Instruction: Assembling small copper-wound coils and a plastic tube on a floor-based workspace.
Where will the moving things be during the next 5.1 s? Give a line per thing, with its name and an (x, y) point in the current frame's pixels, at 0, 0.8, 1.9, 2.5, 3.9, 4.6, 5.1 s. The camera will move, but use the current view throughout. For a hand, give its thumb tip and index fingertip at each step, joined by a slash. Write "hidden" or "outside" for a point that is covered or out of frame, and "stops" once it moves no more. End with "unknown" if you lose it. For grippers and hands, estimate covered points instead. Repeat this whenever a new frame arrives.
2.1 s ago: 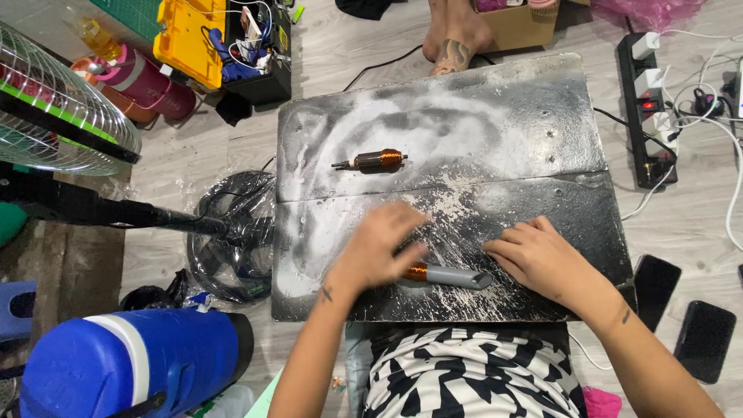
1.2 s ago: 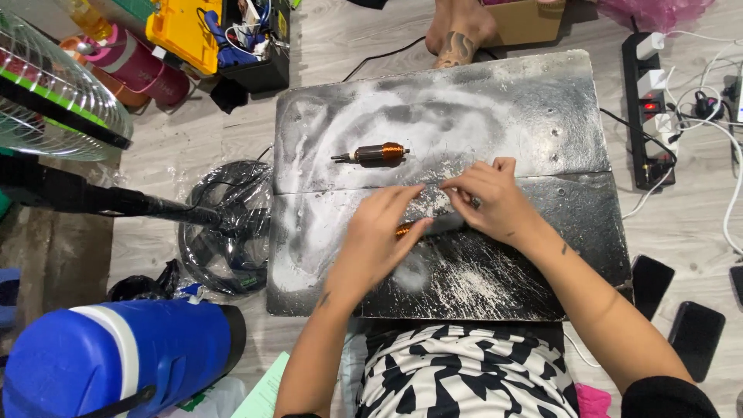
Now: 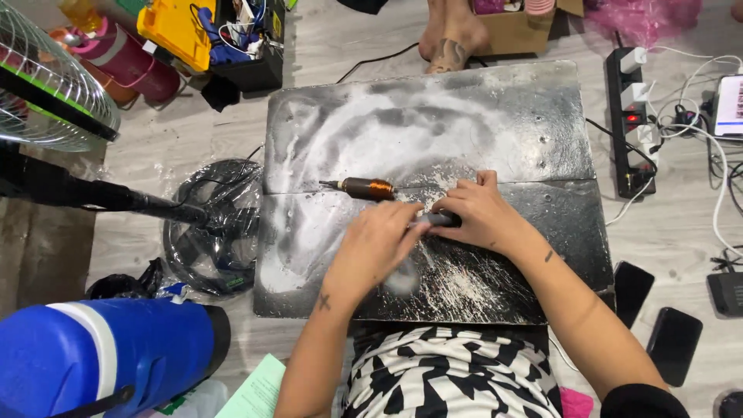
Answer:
grey plastic tube with copper coil: (427, 219) (426, 225) (429, 222) (429, 222) (428, 176) (430, 175) (428, 182)
copper-wound motor armature: (362, 188) (371, 202) (335, 120) (337, 119) (327, 129) stops
left hand: (419, 227)/(419, 208) (372, 215)/(385, 192) (329, 135)/(348, 96) (343, 130)/(349, 106) (428, 182)/(427, 157) (428, 181)/(430, 162) (430, 189)/(430, 167)
right hand: (433, 231)/(439, 211) (437, 228)/(445, 206) (550, 217)/(538, 207) (525, 216)/(517, 210) (452, 173)/(452, 170) (446, 183)/(448, 180) (450, 185)/(450, 185)

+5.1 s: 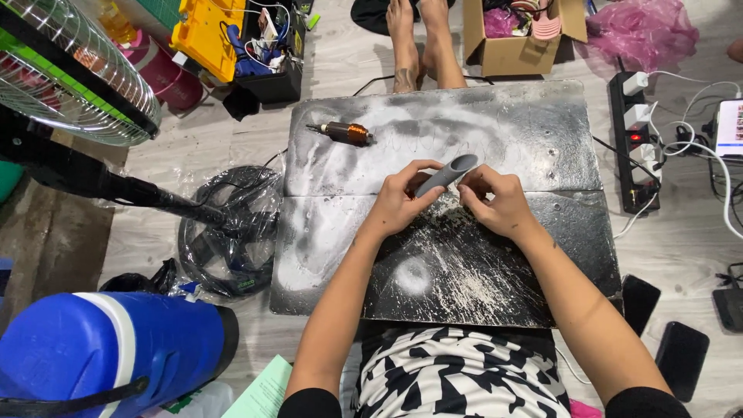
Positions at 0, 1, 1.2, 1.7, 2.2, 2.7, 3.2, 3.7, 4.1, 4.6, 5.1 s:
grey plastic tube with copper coil: (442, 178) (451, 212) (439, 191) (445, 182) (449, 222) (431, 185) (438, 183) (446, 226) (432, 196) (439, 192) (441, 227)
left hand: (441, 188)/(442, 167) (448, 215)/(451, 206) (442, 199)/(444, 184) (438, 190)/(444, 174) (442, 225)/(447, 219) (430, 192)/(433, 178) (430, 189)/(437, 171) (436, 229)/(446, 221) (435, 203)/(439, 191) (431, 199)/(439, 185) (435, 230)/(442, 223)
right hand: (460, 185)/(460, 185) (464, 189)/(463, 185) (457, 202)/(456, 198) (463, 192)/(455, 183) (470, 186)/(464, 180) (453, 203)/(449, 198) (459, 193)/(453, 189) (462, 193)/(457, 190) (453, 204)/(449, 200) (460, 197)/(457, 195) (465, 188)/(460, 187)

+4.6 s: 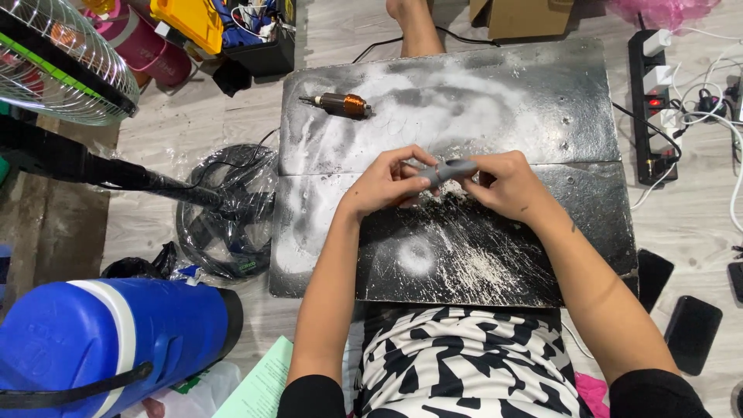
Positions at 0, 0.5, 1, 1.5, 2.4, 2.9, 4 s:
grey plastic tube with copper coil: (438, 173) (441, 210) (428, 168) (440, 205) (426, 166) (441, 215) (445, 192)
left hand: (430, 180)/(438, 165) (435, 213)/(443, 205) (423, 173)/(429, 160) (433, 206)/(444, 196) (421, 173)/(427, 157) (432, 215)/(443, 209) (434, 196)/(445, 185)
right hand: (461, 177)/(458, 175) (466, 168)/(460, 166) (451, 194)/(444, 190) (460, 176)/(455, 172) (451, 187)/(445, 180) (457, 174)/(456, 173) (460, 181)/(453, 174)

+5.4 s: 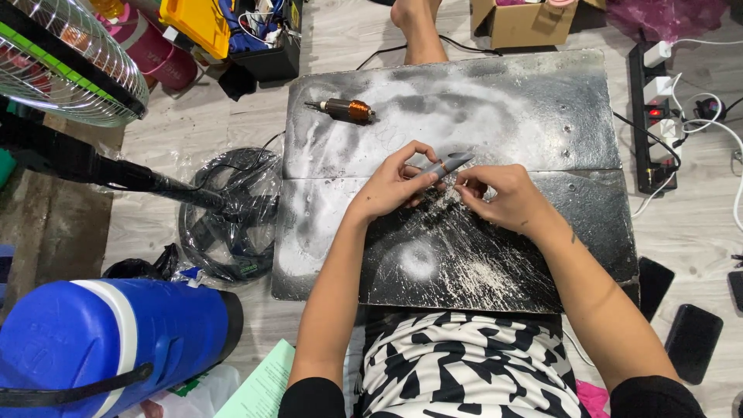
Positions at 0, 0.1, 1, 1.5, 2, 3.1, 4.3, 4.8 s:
grey plastic tube with copper coil: (438, 171) (438, 170) (444, 167) (446, 170) (440, 178) (445, 161) (398, 152) (410, 158)
left hand: (434, 175)/(435, 160) (436, 174)/(435, 160) (438, 174)/(442, 151) (441, 184)/(441, 168) (438, 184)/(447, 164) (447, 166)/(447, 146) (401, 138)/(405, 133) (413, 143)/(419, 143)
right hand: (461, 189)/(457, 182) (462, 189)/(456, 182) (463, 180)/(461, 176) (460, 178)/(463, 182) (463, 173)/(463, 173) (462, 163)/(461, 164) (479, 158)/(475, 142) (463, 174)/(457, 150)

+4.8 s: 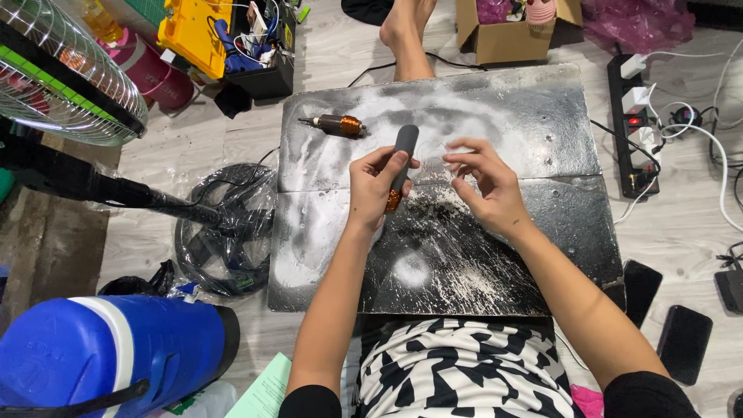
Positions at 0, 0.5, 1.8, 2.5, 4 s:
grey plastic tube with copper coil: (401, 166) (406, 176) (351, 156) (401, 162) (416, 168)
left hand: (403, 151)/(409, 151) (413, 162)/(418, 163) (342, 140)/(356, 132) (410, 158)/(408, 150) (423, 164)/(423, 159)
right hand: (451, 180)/(445, 158) (451, 185)/(445, 155) (506, 154)/(482, 150) (458, 168)/(450, 157) (447, 195)/(442, 189)

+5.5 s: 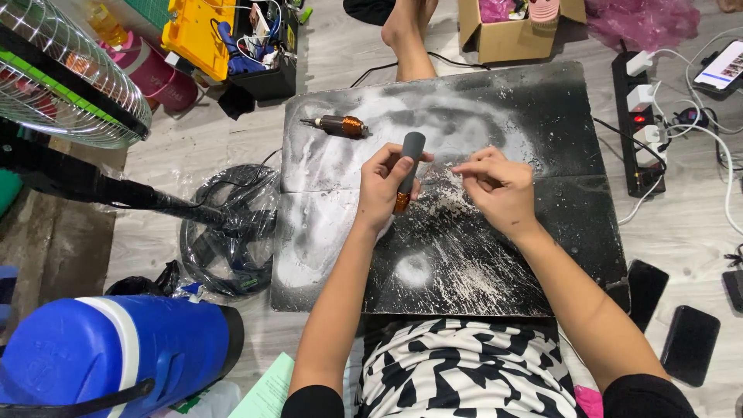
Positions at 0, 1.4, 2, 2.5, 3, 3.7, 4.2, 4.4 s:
left hand: (410, 155)/(416, 157) (405, 159)/(421, 158) (413, 161)/(428, 162) (410, 158)/(423, 164) (402, 149)/(415, 153) (395, 147)/(408, 149) (405, 151)/(412, 156) (413, 154)/(418, 159)
right hand: (466, 176)/(454, 173) (477, 162)/(472, 175) (505, 139)/(488, 147) (503, 140)/(486, 150) (493, 147)/(477, 139) (472, 157)/(472, 140) (472, 163)/(475, 134) (452, 182)/(455, 153)

